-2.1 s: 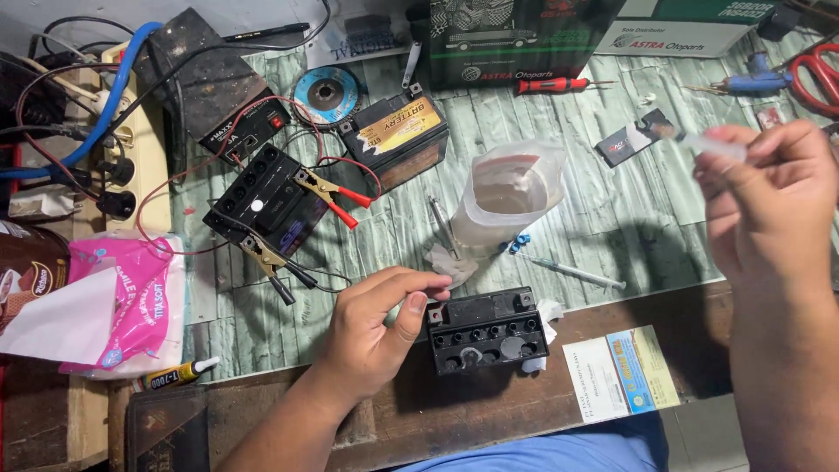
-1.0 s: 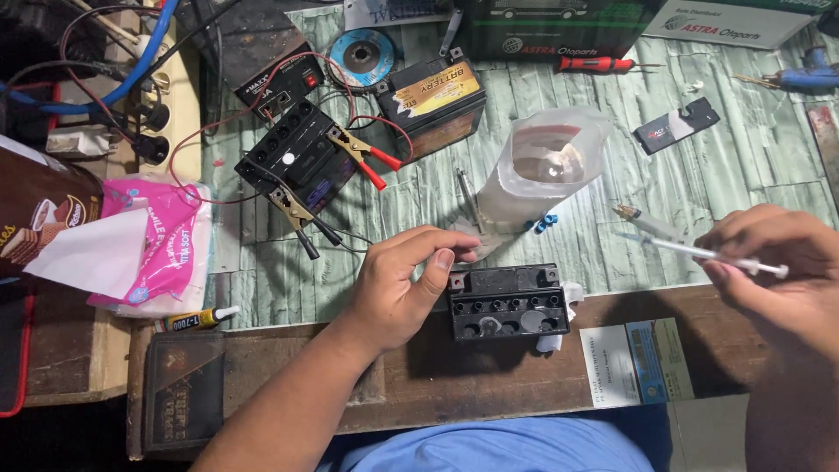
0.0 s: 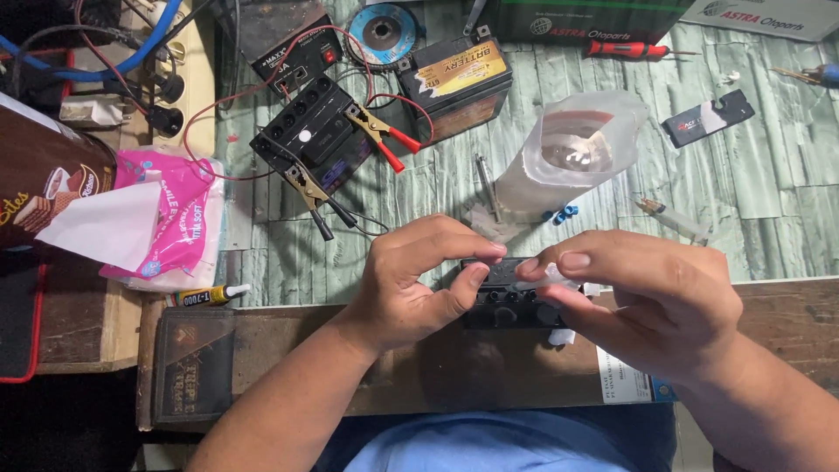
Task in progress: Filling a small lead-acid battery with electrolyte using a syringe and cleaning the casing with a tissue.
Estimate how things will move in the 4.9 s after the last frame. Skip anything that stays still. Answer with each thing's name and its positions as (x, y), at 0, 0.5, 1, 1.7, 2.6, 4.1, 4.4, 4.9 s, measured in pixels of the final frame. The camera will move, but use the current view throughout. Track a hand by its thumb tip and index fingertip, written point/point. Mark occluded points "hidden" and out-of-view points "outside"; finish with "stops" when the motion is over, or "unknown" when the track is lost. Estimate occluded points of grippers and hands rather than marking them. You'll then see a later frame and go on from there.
long thin syringe with a needle: (552, 275) (515, 278) (518, 286) (517, 284) (524, 284) (528, 286) stops
left hand: (484, 267)/(498, 252) (501, 291)/(507, 258) (508, 301)/(514, 269) (504, 297)/(511, 278) stops
right hand: (547, 295)/(577, 264) (522, 292)/(529, 271) (537, 294)/(527, 277) (548, 286)/(533, 279) (559, 284)/(550, 279) (562, 281)/(560, 269) (566, 285)/(562, 273) (568, 292)/(564, 275)

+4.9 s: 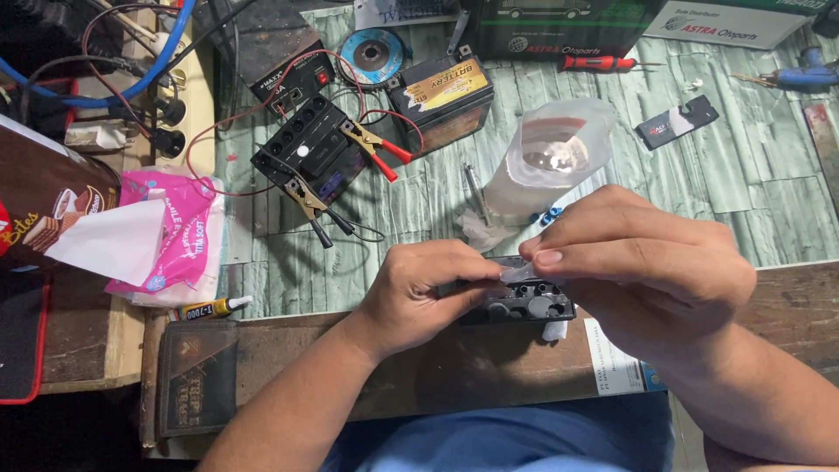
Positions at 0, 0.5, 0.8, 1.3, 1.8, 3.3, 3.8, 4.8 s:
long thin syringe with a needle: (518, 273) (520, 274) (523, 272) (526, 272) (526, 269) (724, 72) (716, 80) (750, 111)
left hand: (499, 293)/(503, 275) (495, 292)/(503, 274) (498, 292)/(506, 274) (499, 296)/(507, 276) (496, 293)/(504, 275) (422, 224)/(456, 214) (425, 225)/(459, 214) (416, 226)/(456, 218)
right hand: (550, 274)/(546, 260) (558, 272)/(551, 257) (561, 267)/(558, 256) (572, 265)/(567, 256) (560, 265)/(569, 240) (753, 63)/(807, 17) (753, 60)/(746, 48) (795, 126)/(790, 96)

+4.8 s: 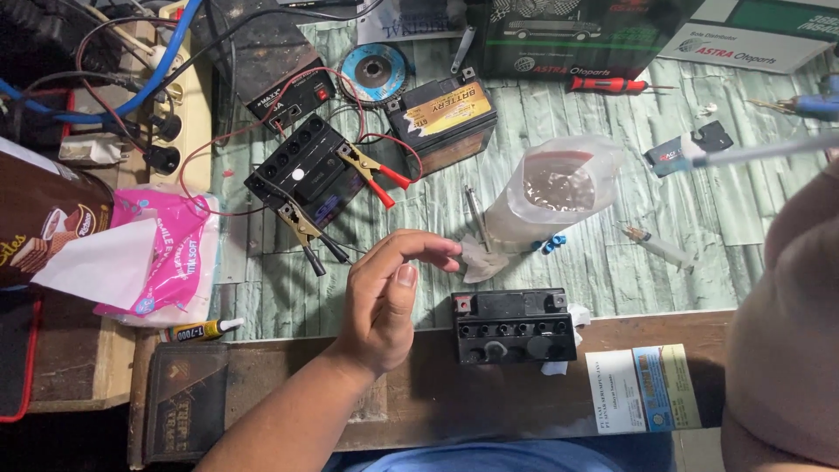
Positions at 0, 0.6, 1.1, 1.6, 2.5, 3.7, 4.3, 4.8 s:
long thin syringe with a needle: (767, 151) (540, 332) (510, 332) (513, 331) (518, 330) (524, 329) (531, 330) (540, 328)
left hand: (408, 268)/(451, 254) (429, 276)/(458, 265) (471, 307)/(484, 298) (504, 337)/(509, 324) (507, 336)/(515, 321) stops
right hand: (816, 171)/(811, 138) (571, 383)/(569, 333) (523, 364)/(532, 338) (514, 359)/(503, 336) (544, 360)/(525, 338) (555, 363)/(537, 341) (570, 361)/(547, 334) (564, 355)/(576, 318)

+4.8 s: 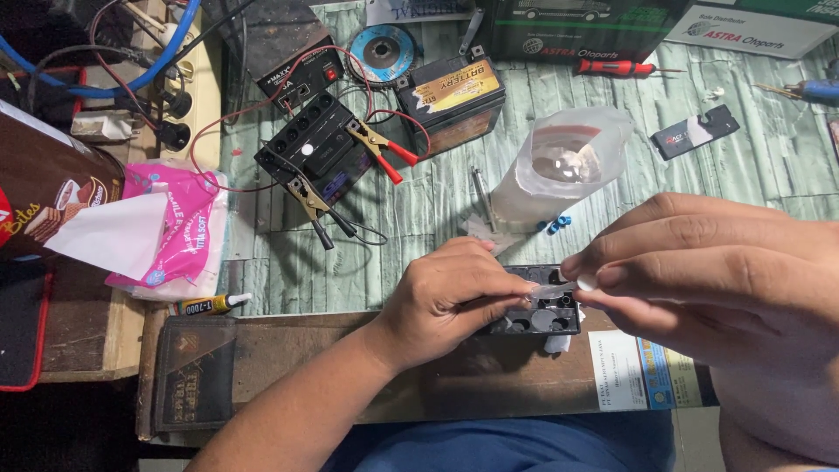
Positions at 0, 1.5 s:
right hand: (579, 308)/(593, 268) (578, 297)/(588, 239)

